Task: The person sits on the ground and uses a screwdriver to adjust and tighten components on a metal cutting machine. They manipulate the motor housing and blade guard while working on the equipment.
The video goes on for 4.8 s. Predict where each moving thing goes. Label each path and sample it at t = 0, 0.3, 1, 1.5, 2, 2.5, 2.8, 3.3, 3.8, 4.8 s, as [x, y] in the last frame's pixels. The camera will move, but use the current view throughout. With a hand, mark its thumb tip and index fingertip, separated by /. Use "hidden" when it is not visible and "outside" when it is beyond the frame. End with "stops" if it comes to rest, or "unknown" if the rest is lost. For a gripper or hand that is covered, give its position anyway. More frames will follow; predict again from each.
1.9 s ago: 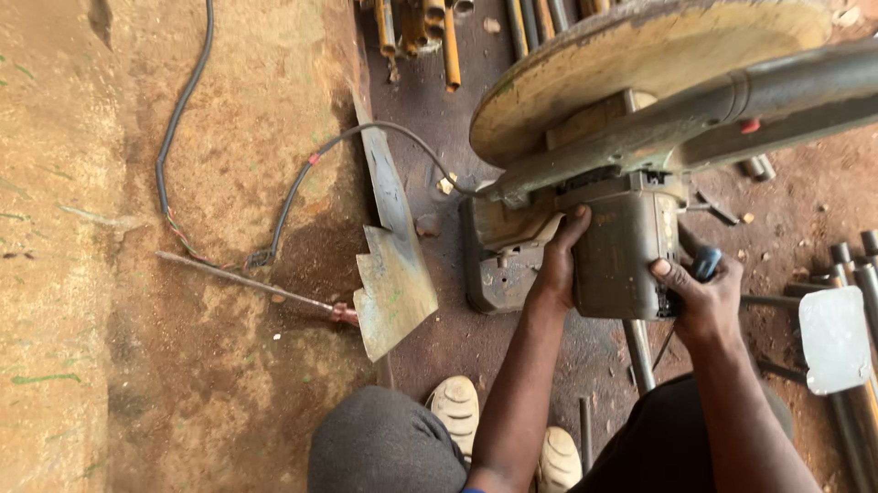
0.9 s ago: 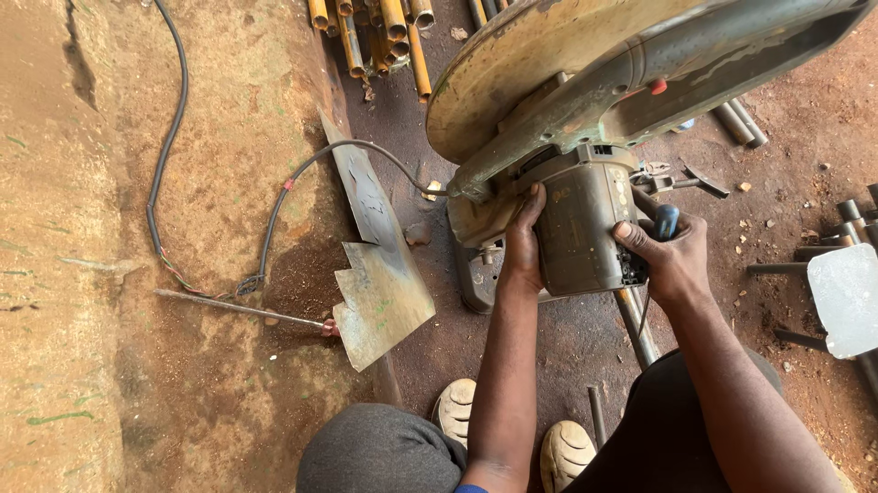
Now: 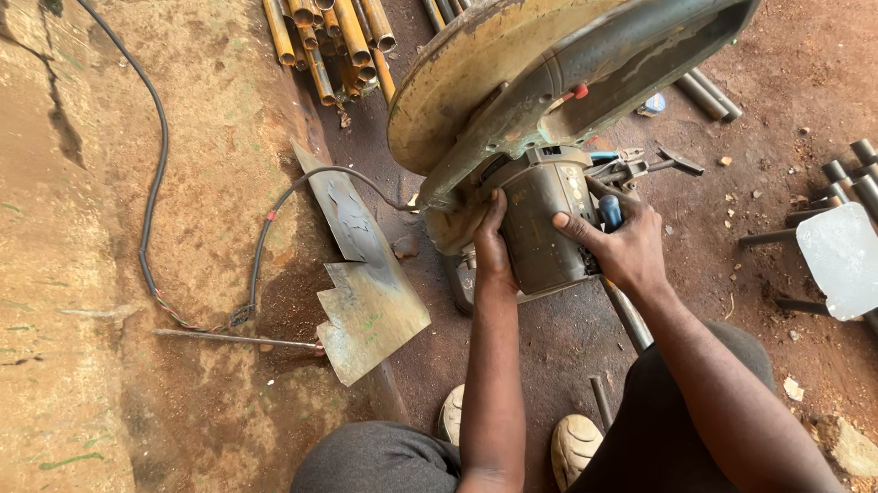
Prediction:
blue-handled screwdriver: [610, 216] [617, 266] [602, 274] [598, 278] [592, 284] [593, 290] [597, 289] [600, 288] [609, 287] [621, 277]
left hand: [496, 190]/[518, 182] [493, 188]/[513, 180] [484, 192]/[515, 180] [501, 207]/[472, 213] [542, 182]/[474, 115] [513, 190]/[469, 131] [504, 200]/[471, 129] [494, 201]/[463, 129] [470, 203]/[460, 122] [503, 210]/[451, 128]
right hand: [556, 223]/[590, 180] [562, 297]/[606, 202] [533, 282]/[615, 210] [532, 284]/[620, 202] [531, 293]/[621, 208] [533, 302]/[622, 210] [536, 301]/[623, 211] [535, 297]/[619, 208] [545, 295]/[624, 208] [550, 283]/[629, 205]

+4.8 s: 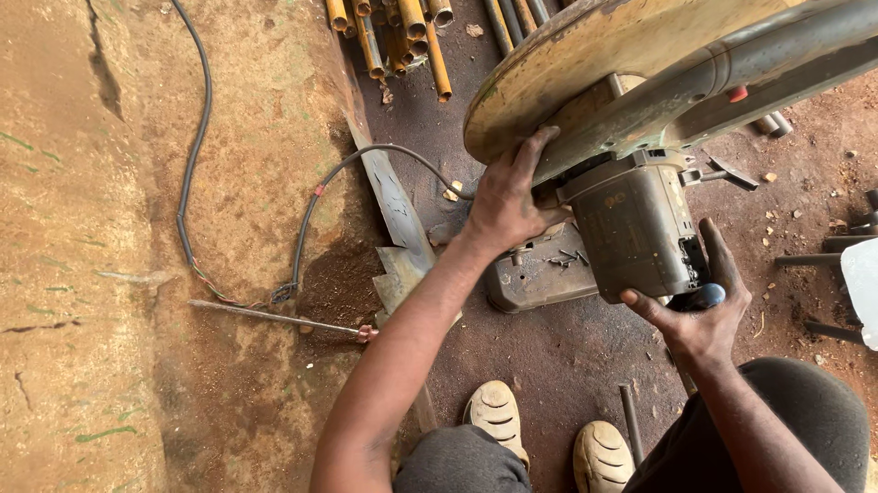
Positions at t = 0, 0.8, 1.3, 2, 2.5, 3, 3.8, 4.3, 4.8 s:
blue-handled screwdriver: [697, 299] [703, 298] [704, 303] [701, 305] [702, 309] [699, 309] [700, 298] [702, 303] [649, 321]
left hand: [574, 219]/[542, 132] [574, 199]/[545, 132] [569, 175]/[555, 145] [564, 177]/[553, 139] [566, 208]/[556, 185] [566, 229]/[562, 178] [569, 195]/[562, 173] [565, 205]/[559, 175] [563, 201]/[567, 174]
right hand: [624, 298]/[706, 226] [631, 294]/[703, 225] [635, 300]/[706, 230] [626, 296]/[708, 226] [629, 299]/[708, 230] [626, 299]/[705, 231] [620, 292]/[701, 221] [623, 306]/[711, 227] [573, 319]/[665, 276]

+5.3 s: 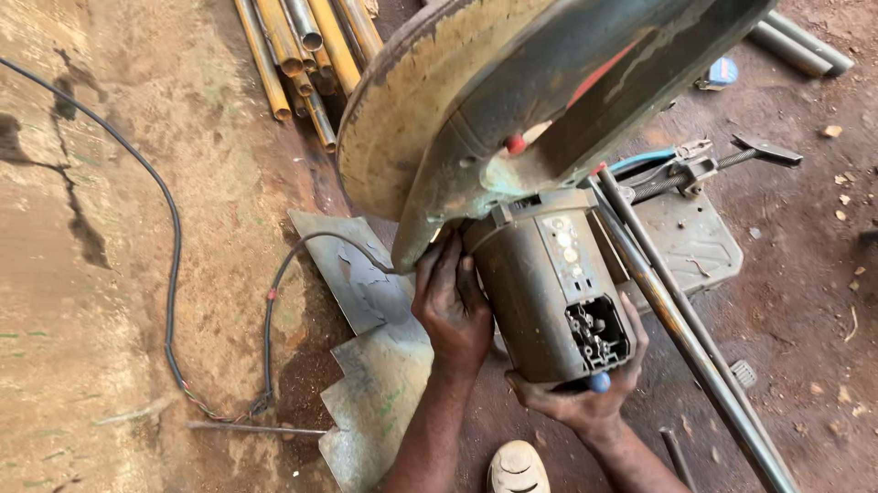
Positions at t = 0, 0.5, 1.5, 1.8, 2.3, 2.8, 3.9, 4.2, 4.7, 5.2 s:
metal chop saw: [521, 185] [524, 196] [522, 194] [518, 195] [519, 191] [517, 202] [509, 193] [507, 195] [523, 203] [527, 191]
blue-handled screwdriver: [597, 382] [598, 391] [599, 391] [596, 394] [593, 389] [591, 393] [579, 391] [579, 397] [620, 395] [669, 337]
left hand: [460, 257]/[454, 233] [465, 266]/[458, 244] [459, 270]/[456, 250] [458, 269]/[454, 246] [460, 268]/[456, 247] [460, 267]/[457, 250] [457, 264]/[453, 245] [468, 267]/[453, 241] [519, 250]/[473, 227] [510, 255]/[482, 241]
right hand: [512, 375]/[614, 304] [519, 384]/[605, 314] [524, 392]/[618, 306] [521, 394]/[619, 307] [527, 386]/[624, 299] [524, 385]/[615, 302] [507, 390]/[622, 325] [509, 396]/[617, 322] [535, 388]/[646, 313] [667, 325]/[621, 288]

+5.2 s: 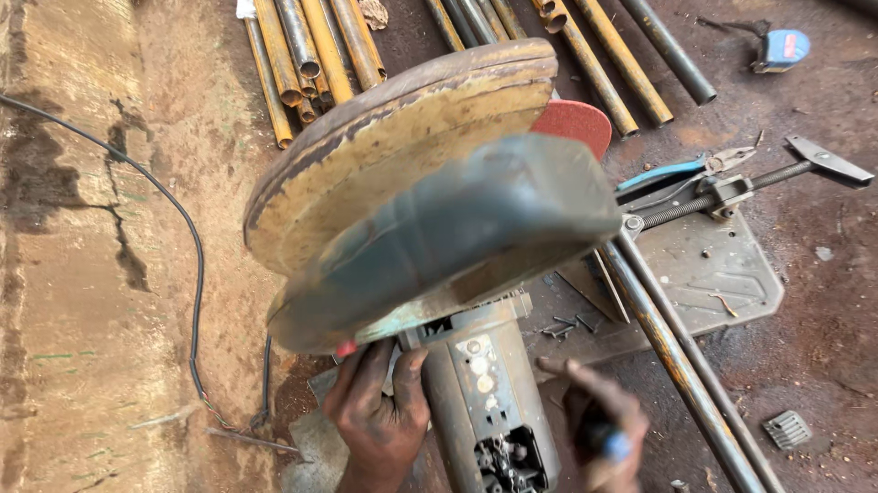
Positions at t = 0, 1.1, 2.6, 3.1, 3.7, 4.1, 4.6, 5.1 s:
metal chop saw: [446, 274] [453, 287] [448, 281] [443, 294] [457, 284] [445, 297] [448, 296] [438, 305]
blue-handled screwdriver: [608, 441] [591, 333] [546, 338] [582, 330] [598, 315] [598, 330] [598, 340] [580, 351]
left hand: [413, 349]/[390, 330] [407, 372]/[397, 355] [361, 376]/[255, 352] [378, 389]/[311, 321] [400, 368]/[321, 308] [392, 377]/[317, 318] [392, 341]/[344, 313] [391, 345]/[323, 322]
right hand: [606, 428]/[570, 370] [550, 326]/[539, 294] [498, 325]/[510, 290] [543, 311]/[537, 284] [557, 296]/[554, 270] [562, 308]/[551, 280] [566, 323]/[559, 292] [547, 345]/[532, 320]

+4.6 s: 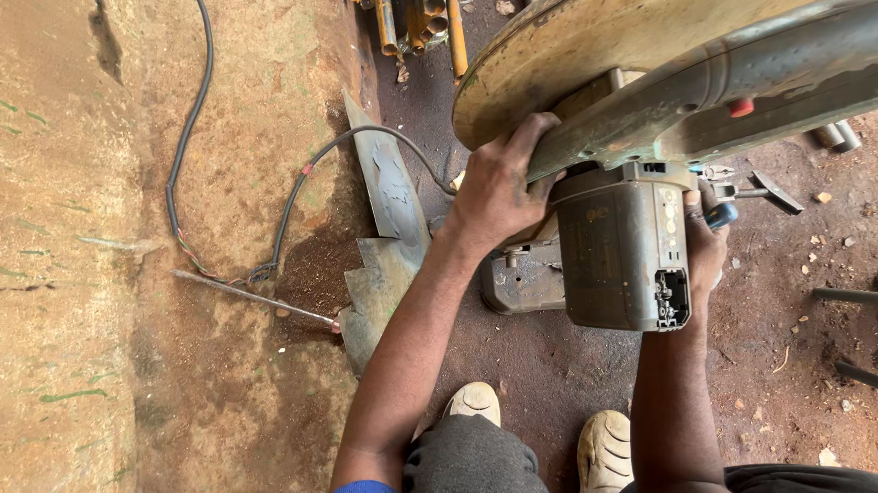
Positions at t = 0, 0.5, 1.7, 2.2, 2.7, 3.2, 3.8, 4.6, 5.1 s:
metal chop saw: [624, 148] [630, 147] [633, 143] [632, 134] [626, 138] [631, 132] [641, 129] [634, 128] [619, 130]
blue-handled screwdriver: [718, 212] [717, 211] [713, 201] [716, 192] [708, 191] [698, 185] [745, 214] outside [727, 375]
left hand: [563, 173]/[555, 124] [574, 171]/[549, 121] [577, 157]/[559, 125] [585, 187]/[554, 112] [580, 183]/[551, 125] [581, 179]/[551, 121] [586, 185]/[563, 130] [567, 195]/[526, 123] [575, 206]/[542, 180]
right hand: [699, 195]/[687, 177] [690, 205]/[666, 191] [680, 187]/[661, 177] [648, 196]/[650, 177] [690, 171]/[670, 166] [687, 167]/[644, 155] [737, 181]/[700, 188] outside [699, 383]/[718, 371]

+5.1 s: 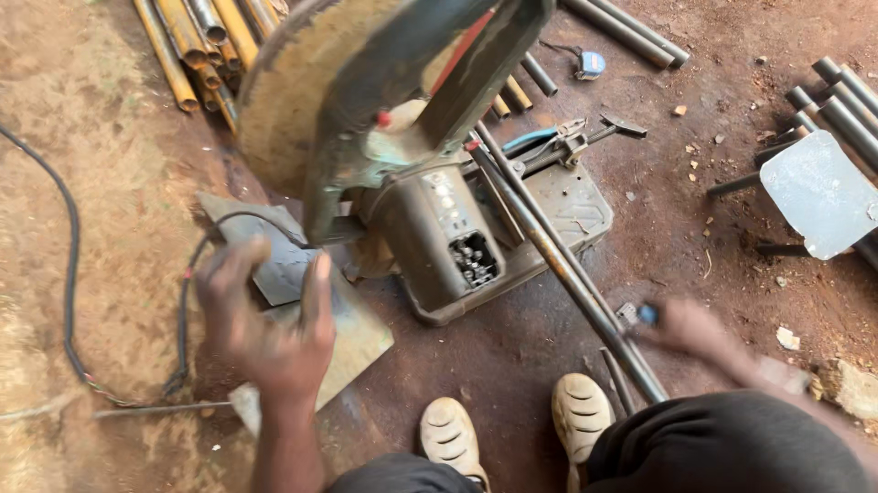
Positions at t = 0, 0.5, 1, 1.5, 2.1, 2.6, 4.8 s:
metal chop saw: [405, 164] [405, 164] [405, 164] [405, 164] [470, 168] [491, 167] hidden
blue-handled screwdriver: [645, 315] [731, 293] [812, 272] [797, 273] [777, 275] [753, 264] [444, 356]
long thick steel pipe: [569, 274] [562, 274] [712, 183] [714, 174] stops
long thin steel pipe: [573, 260] [576, 259] [814, 234] [798, 220] stops
left hand: [323, 252]/[267, 248] [492, 408]/[525, 377] [496, 387]/[523, 369] [450, 342]/[438, 309] [516, 150]/[477, 46] [577, 107]/[590, 48] unknown
right hand: [621, 333]/[640, 314] [632, 389]/[641, 371] [790, 304]/[811, 297] [803, 242]/[836, 244] [753, 254]/[746, 271] [797, 247]/[768, 263] [449, 364]/[435, 356]

